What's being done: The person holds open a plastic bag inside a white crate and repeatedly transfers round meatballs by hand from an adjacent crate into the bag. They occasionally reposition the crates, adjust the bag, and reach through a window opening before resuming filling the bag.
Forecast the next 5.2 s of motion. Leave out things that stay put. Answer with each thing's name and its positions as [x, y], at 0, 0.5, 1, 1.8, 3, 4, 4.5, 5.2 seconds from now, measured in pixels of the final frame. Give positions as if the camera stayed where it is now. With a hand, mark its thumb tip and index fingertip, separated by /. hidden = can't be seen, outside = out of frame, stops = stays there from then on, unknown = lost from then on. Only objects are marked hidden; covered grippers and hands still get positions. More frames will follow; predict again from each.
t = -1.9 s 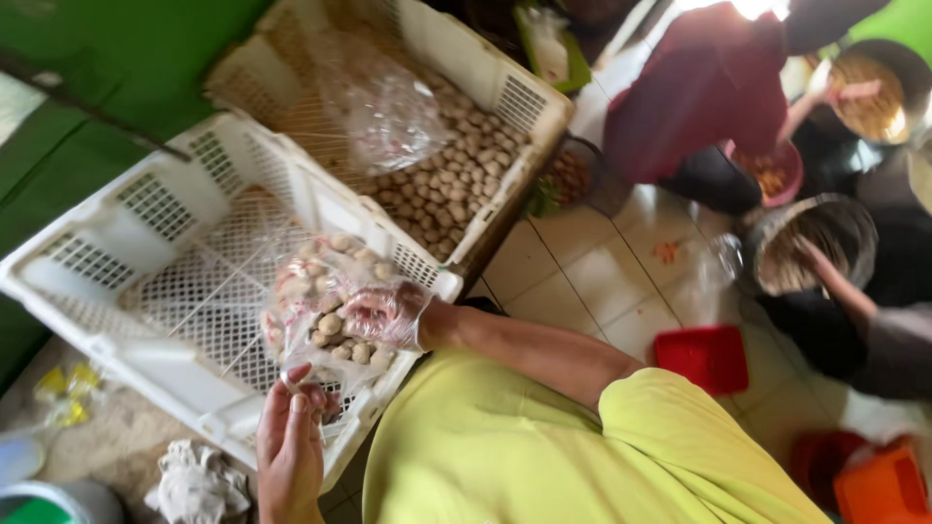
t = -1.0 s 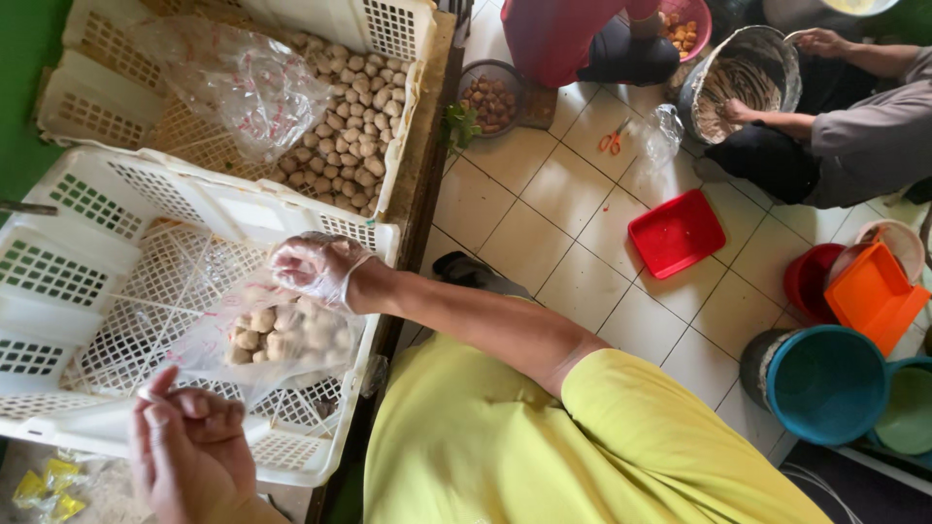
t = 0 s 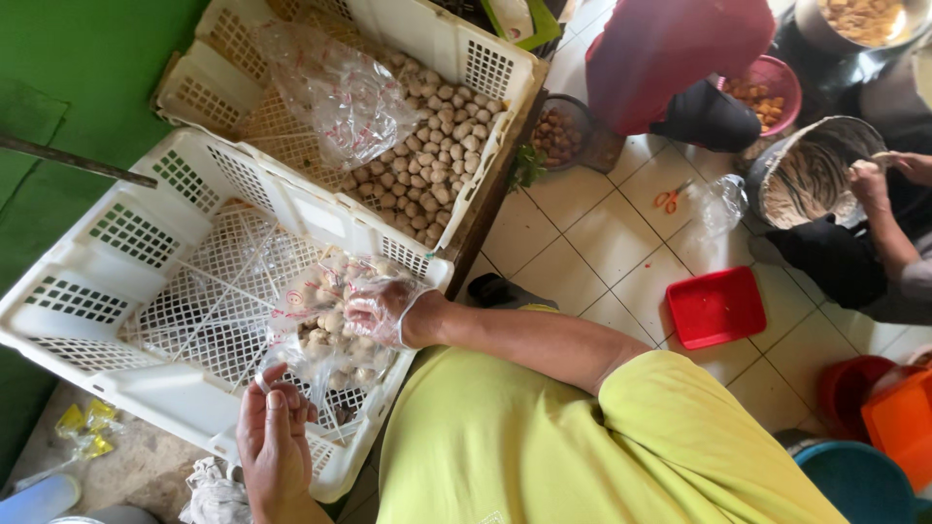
clear plastic bag filled with meatballs: [335, 320] [335, 326] [331, 318] [346, 314] [311, 338] [284, 270] outside outside
left hand: [275, 391]/[282, 366] [288, 382]/[284, 364] [306, 356]/[300, 341] [292, 394]/[280, 376] [339, 315]/[326, 277] [176, 223]/[210, 228] outside unknown
right hand: [357, 327]/[355, 316] [361, 336]/[360, 333] [338, 326]/[327, 322] [337, 245]/[336, 245] [381, 309]/[351, 296] [370, 301]/[358, 294] [376, 287]/[367, 283] [383, 307]/[370, 294]

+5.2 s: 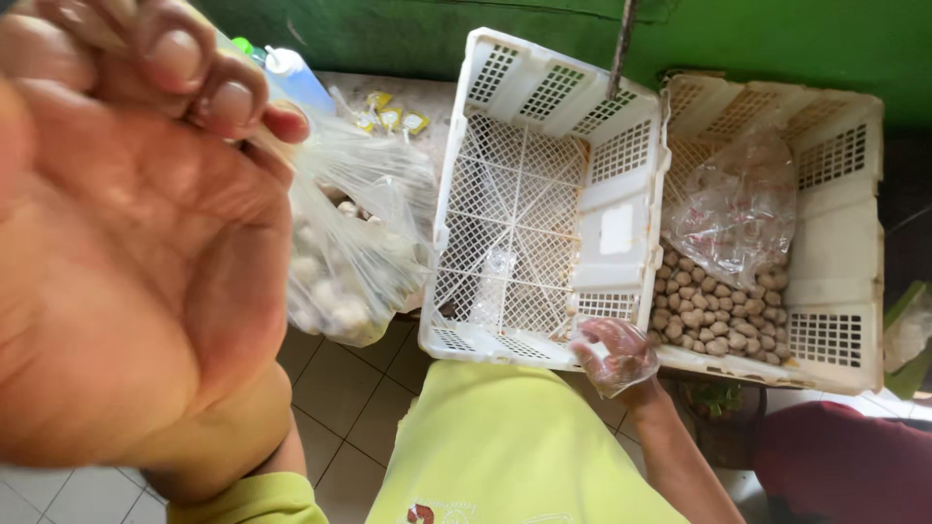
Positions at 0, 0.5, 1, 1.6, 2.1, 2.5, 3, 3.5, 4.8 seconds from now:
clear plastic bag filled with meatballs: [354, 240] [542, 182] [565, 182] [553, 181] stops
empty clear plastic bag with red print: [735, 208] [735, 208] [735, 208] [735, 208] [735, 208] [735, 208] [735, 208] [747, 164] [750, 181]
left hand: outside/[104, 267] [433, 5]/[441, 36] [573, 163]/[563, 161] [426, 300]/[414, 280] [443, 298]/[420, 272] [471, 327]/[453, 302] [586, 337]/[569, 303] [573, 326]/[549, 306] [576, 326]/[550, 314]
right hand: [574, 341]/[584, 326] [615, 326]/[623, 317] [609, 337]/[703, 368] [595, 342]/[605, 336] [595, 326]/[603, 315] [594, 339]/[624, 351] [696, 339]/[693, 317] [740, 209]/[751, 174] [674, 347]/[655, 319]

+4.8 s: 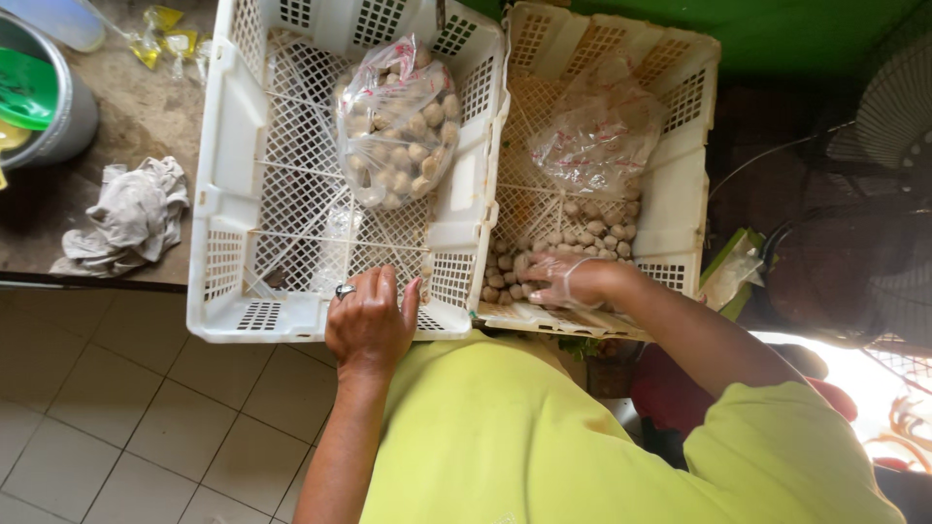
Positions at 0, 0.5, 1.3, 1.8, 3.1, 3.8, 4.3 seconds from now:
left hand: [415, 284]/[388, 274] [414, 285]/[388, 274] [414, 268]/[386, 269] [408, 260]/[384, 264] [282, 339]/[269, 339] [210, 301]/[196, 290] [194, 323]/[169, 299]
right hand: [531, 298]/[519, 271] [588, 215]/[602, 200] [534, 227]/[545, 203] [539, 167]/[558, 128] [572, 267]/[581, 263] [597, 261]/[605, 266] [603, 267]/[609, 265]

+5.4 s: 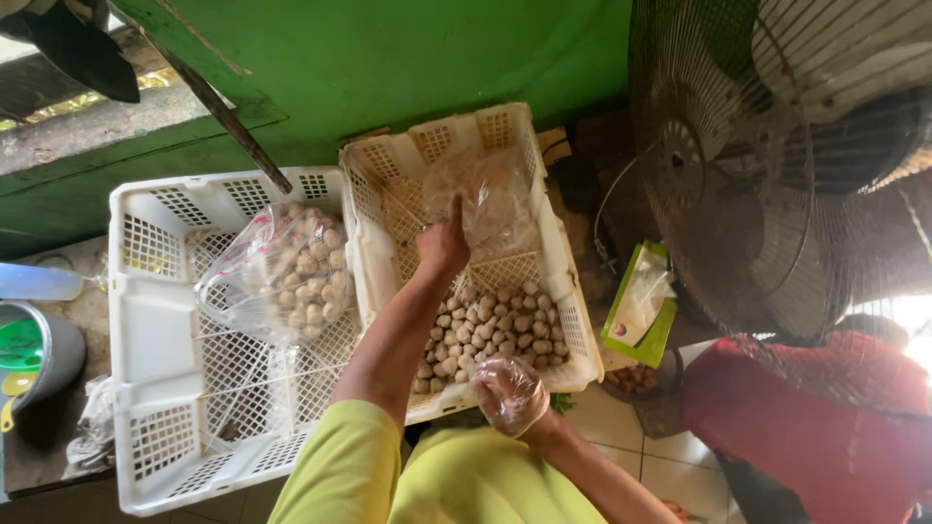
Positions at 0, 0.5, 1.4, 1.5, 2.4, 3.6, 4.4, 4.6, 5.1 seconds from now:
empty clear plastic bag with red print: [481, 201] [451, 257] [502, 376] [498, 382] [331, 371] [281, 401] [337, 396] stops
left hand: [459, 240]/[455, 184] [428, 315]/[438, 295] [409, 368]/[433, 353] [390, 376]/[409, 364] [290, 464]/[267, 420] [276, 443]/[230, 405] [283, 442]/[230, 401] [296, 440]/[224, 401] [281, 437]/[247, 402]
right hand: [476, 380]/[481, 378] [496, 366]/[526, 312] [559, 314]/[541, 296] [559, 319]/[540, 300] [388, 449]/[382, 434] [316, 435]/[321, 392] [432, 392]/[453, 366] [429, 387]/[450, 358] [416, 408]/[428, 364]

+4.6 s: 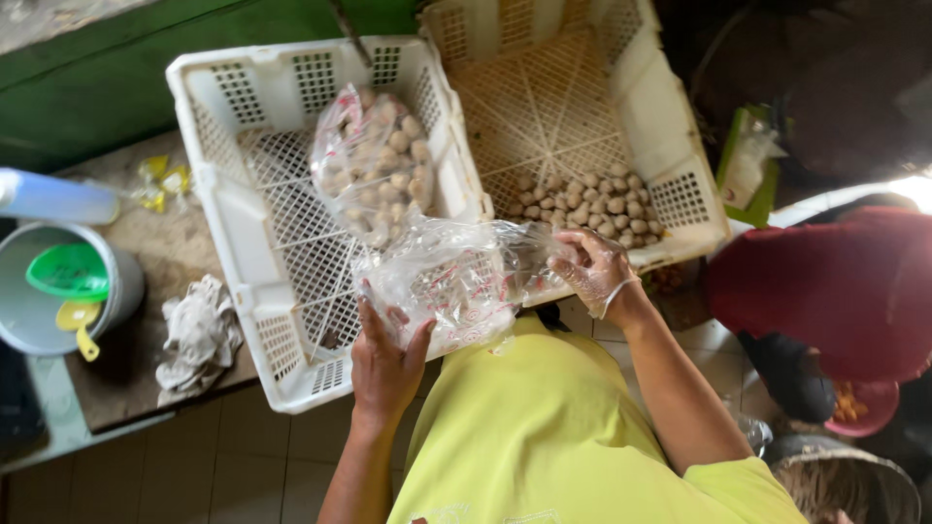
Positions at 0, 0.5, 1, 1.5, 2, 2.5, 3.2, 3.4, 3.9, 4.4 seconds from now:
empty clear plastic bag with red print: [454, 277] [440, 296] [442, 283] [459, 259] [457, 259] [457, 264] [457, 259] [446, 261] [447, 262] [465, 269]
left hand: [426, 325]/[357, 287] [397, 330]/[364, 294] [398, 317]/[356, 282] [412, 313]/[375, 268] [426, 319]/[387, 269] [431, 321]/[393, 266] [417, 318]/[382, 271] [420, 310]/[391, 270] [364, 342]/[336, 318] [55, 5]/outside
right hand: [548, 263]/[558, 236] [538, 285]/[543, 242] [556, 281]/[559, 245] [511, 308]/[510, 307] [462, 300]/[461, 283] [465, 291]/[467, 282] [460, 294]/[463, 288] [460, 314]/[462, 305] [548, 295]/[527, 287] [441, 112]/[441, 93]

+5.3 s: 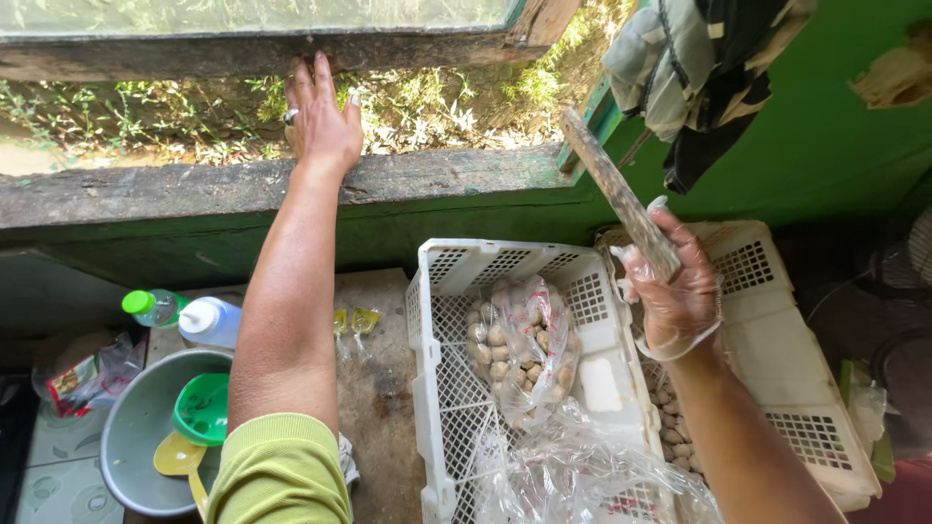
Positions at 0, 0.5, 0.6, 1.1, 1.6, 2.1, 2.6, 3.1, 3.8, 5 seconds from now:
wooden prop stick: [619, 194] outside outside outside outside outside [568, 89] hidden hidden hidden
wood-framed glass window pane: [277, 22] outside outside outside outside outside hidden hidden hidden hidden
left hand: [356, 99]/[313, 42] [374, 79]/[322, 36] [374, 80]/[324, 37] [368, 71]/[317, 35] [361, 125]/[345, 104] outside/[303, 511] outside outside/[507, 517] outside outside/[548, 507]
right hand: [627, 263]/[651, 214] [565, 38]/[584, 14] [566, 28]/outside [585, 35]/outside [566, 25]/outside [557, 23]/outside [552, 333]/[549, 311] [688, 457]/[689, 438] [688, 463]/[687, 448] [687, 385]/[674, 375]

